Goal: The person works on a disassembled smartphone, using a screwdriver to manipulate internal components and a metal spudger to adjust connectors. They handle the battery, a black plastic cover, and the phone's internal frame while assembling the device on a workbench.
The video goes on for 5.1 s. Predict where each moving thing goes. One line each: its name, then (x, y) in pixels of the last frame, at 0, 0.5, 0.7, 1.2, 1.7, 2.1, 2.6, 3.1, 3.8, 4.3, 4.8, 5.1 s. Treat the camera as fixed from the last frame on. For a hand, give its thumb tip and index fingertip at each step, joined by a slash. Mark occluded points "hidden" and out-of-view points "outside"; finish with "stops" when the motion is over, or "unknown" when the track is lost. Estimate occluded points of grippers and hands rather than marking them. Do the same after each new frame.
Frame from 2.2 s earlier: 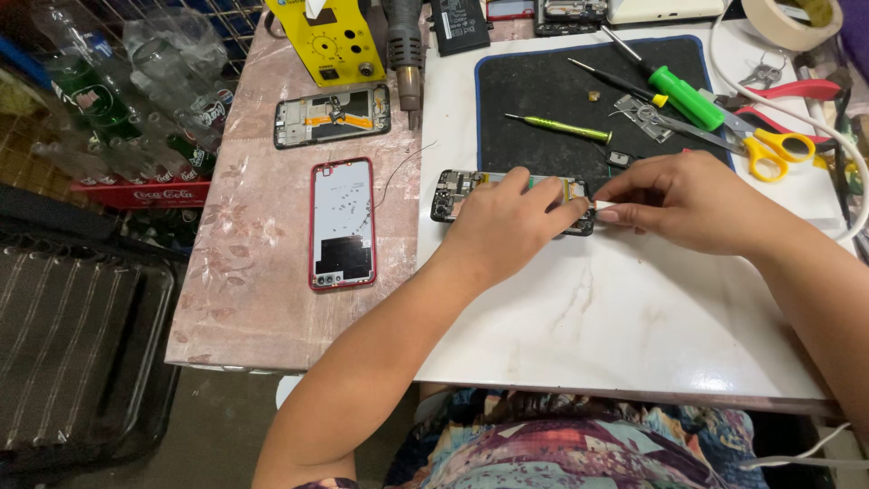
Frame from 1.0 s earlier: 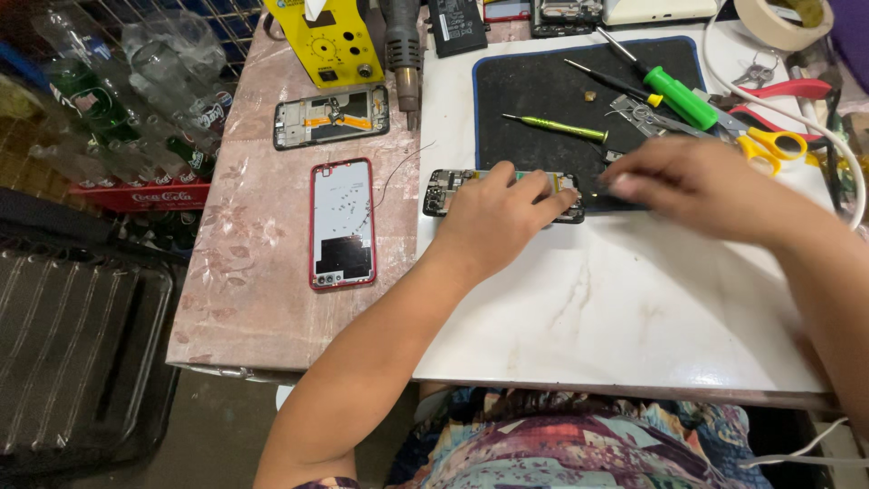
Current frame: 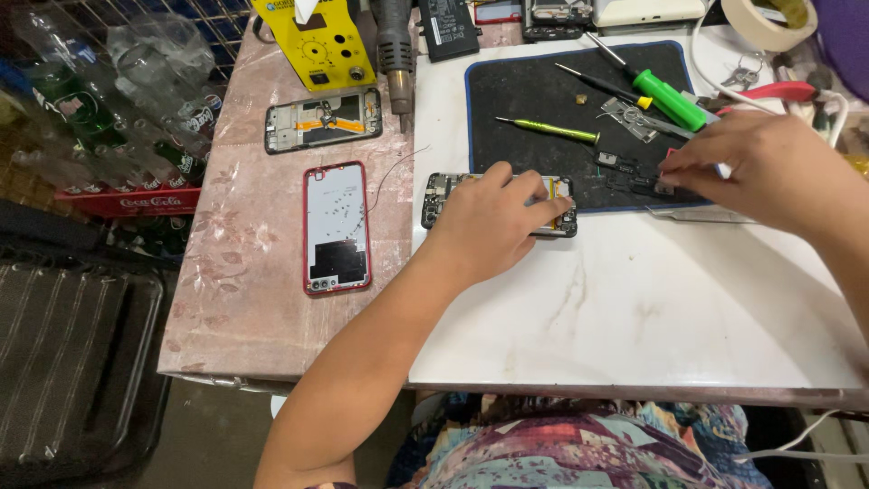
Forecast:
black plastic speaker cover: (616, 162) (616, 162) (616, 162) (616, 162) (616, 162) (616, 162) (616, 162) (621, 168) (615, 169) (606, 169) (593, 175) (584, 182)
flat black plastic cover piece: (652, 187) (639, 189) (638, 173) (633, 168) (632, 152) (635, 145) (636, 126) (631, 120) stops
left hand: (528, 236)/(567, 206) (541, 247)/(551, 200) (536, 236)/(549, 197) stops
right hand: (679, 185)/(674, 164) (660, 202)/(657, 176) (668, 190)/(662, 167) (660, 172)/(645, 152) (652, 147)/(635, 125) (662, 108)/(659, 100) (655, 140)/(665, 124) (645, 173)/(646, 152) (638, 178)/(638, 157) (631, 166)/(641, 173) (624, 171)/(628, 171) (619, 175)/(593, 162)

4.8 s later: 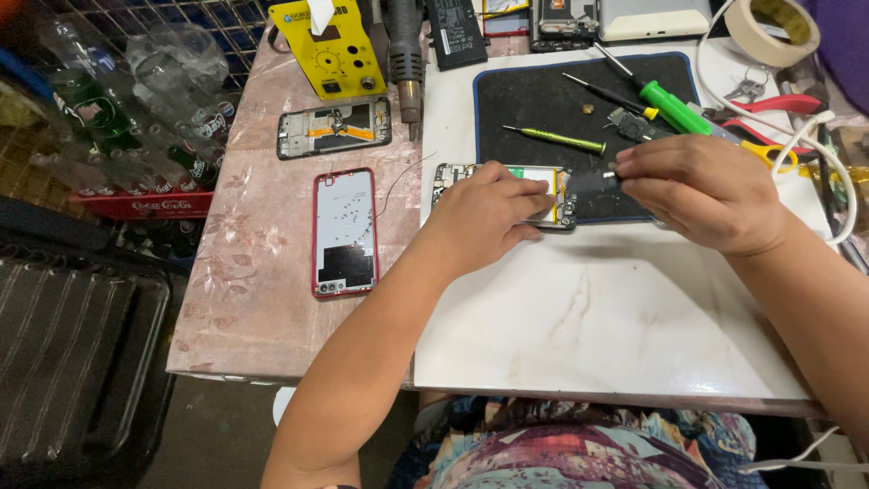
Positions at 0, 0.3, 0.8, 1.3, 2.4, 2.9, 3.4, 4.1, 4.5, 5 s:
black screwdriver with yellow cap: (611, 95) (611, 95) (611, 95) (611, 95) (611, 95) (611, 95) (611, 95) (607, 92) (611, 88) (783, 39)
black plastic speaker cover: (595, 181) (587, 187) (572, 191) stops
right hand: (626, 177)/(629, 177) (620, 181)/(595, 169) (588, 207)/(577, 192) (586, 206)/(568, 186) (609, 208)/(566, 197) (609, 195)/(572, 177) (657, 130)/(631, 110) (648, 115)/(651, 106) (640, 99)/(650, 91) (794, 60)/(795, 60)

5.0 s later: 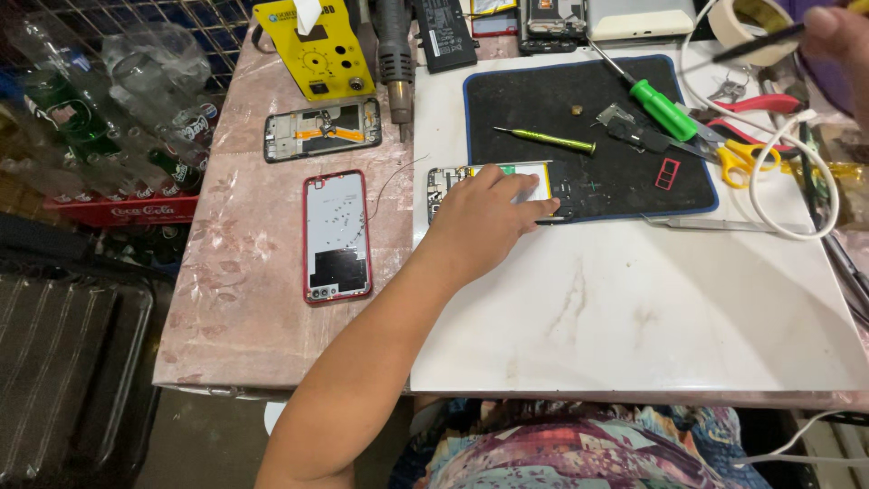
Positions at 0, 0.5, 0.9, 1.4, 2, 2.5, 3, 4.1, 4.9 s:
red phone back cover: (337, 236) (337, 236) (337, 236) (337, 236) (337, 236) (337, 236) (328, 231) (300, 183) (368, 167)
black screwdriver with yellow cap: (763, 43) (703, 130) (711, 128) (636, 136) (723, 67) (761, 67) (723, 86) (710, 101) (696, 132)
left hand: (532, 229)/(555, 207) (535, 232)/(557, 209) (537, 232)/(559, 211) (534, 233)/(556, 209) (530, 232)/(555, 207) (393, 188)/(382, 177) (370, 272)/(277, 237) (323, 235)/(237, 183) (378, 222)/(316, 161)
right hand: (774, 64)/(775, 63) (712, 132)/(723, 91) (684, 154)/(745, 73) (610, 169)/(658, 81) (694, 99)/(754, 37) (735, 91)/(792, 31) (693, 113)/(738, 55) (676, 126)/(720, 64) (653, 135)/(672, 128)

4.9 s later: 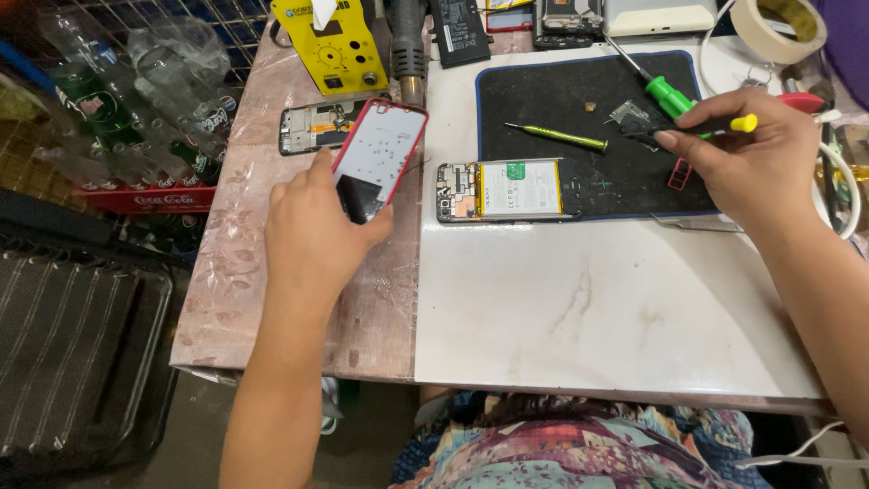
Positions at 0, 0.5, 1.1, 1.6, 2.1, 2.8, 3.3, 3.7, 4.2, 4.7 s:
opened smartphone with exposed battery: (509, 190) (509, 190) (520, 210) (532, 223) (531, 224) (532, 227) (533, 239) stops
red phone back cover: (376, 160) (435, 121) (507, 119) (530, 123) (520, 126) stops
black screwdriver with yellow cap: (709, 133) (646, 149) (633, 155) stops
black plastic speaker cover: (570, 187) (570, 187) (585, 217) (597, 221) (594, 251) stops
left hand: (385, 215)/(325, 154) (436, 178)/(389, 115) (493, 170)/(462, 94) (506, 174)/(492, 105) (504, 187)/(496, 172) (501, 190)/(503, 188) (545, 300)/(564, 205) (550, 292)/(564, 195) (552, 293)/(552, 217) (563, 290)/(569, 220)
right hand: (668, 134)/(688, 128) (658, 163)/(656, 146) (565, 260)/(570, 169) (587, 273)/(564, 187) (614, 175)/(604, 158) (560, 183)/(558, 172) (571, 177)/(546, 166) (572, 170)/(550, 159) (629, 208)/(608, 191) (624, 251)/(610, 219)

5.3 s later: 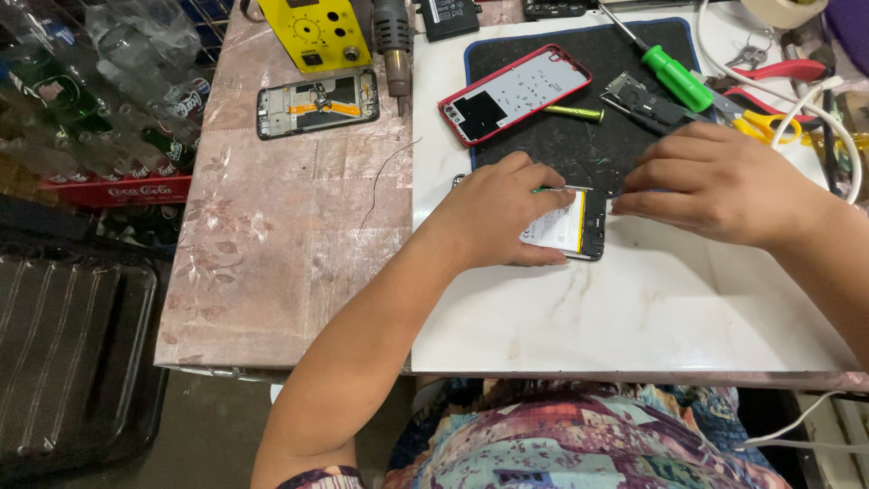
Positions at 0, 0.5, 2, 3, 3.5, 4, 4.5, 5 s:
left hand: (558, 263)/(567, 200) (557, 263)/(562, 203) (494, 267)/(496, 163) (490, 267)/(496, 187) (494, 267)/(501, 185) (514, 265)/(507, 186) (570, 271)/(566, 189) (570, 270)/(578, 191)
right hand: (661, 215)/(622, 204) (647, 218)/(617, 213) (563, 172)/(554, 151) (575, 197)/(546, 181) (596, 201)/(556, 185) (623, 206)/(592, 190) (635, 207)/(603, 191) (633, 209)/(615, 190)

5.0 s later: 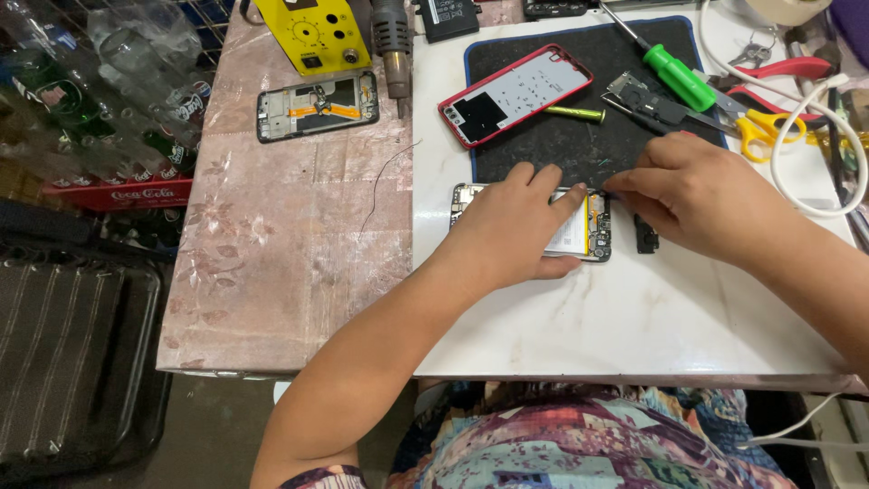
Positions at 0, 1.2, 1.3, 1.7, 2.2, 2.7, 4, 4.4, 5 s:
left hand: (570, 270)/(577, 190) (575, 269)/(579, 191) (575, 269)/(579, 191) (576, 271)/(581, 191) (576, 271)/(582, 190) (576, 270)/(582, 191) (578, 267)/(586, 209) stops
right hand: (633, 208)/(615, 189) (630, 221)/(610, 200) (631, 220)/(613, 200) (636, 223)/(626, 206) (635, 232)/(630, 214) (626, 234)/(610, 211) (619, 231)/(604, 217) (659, 210)/(644, 195) (639, 239)/(629, 223)

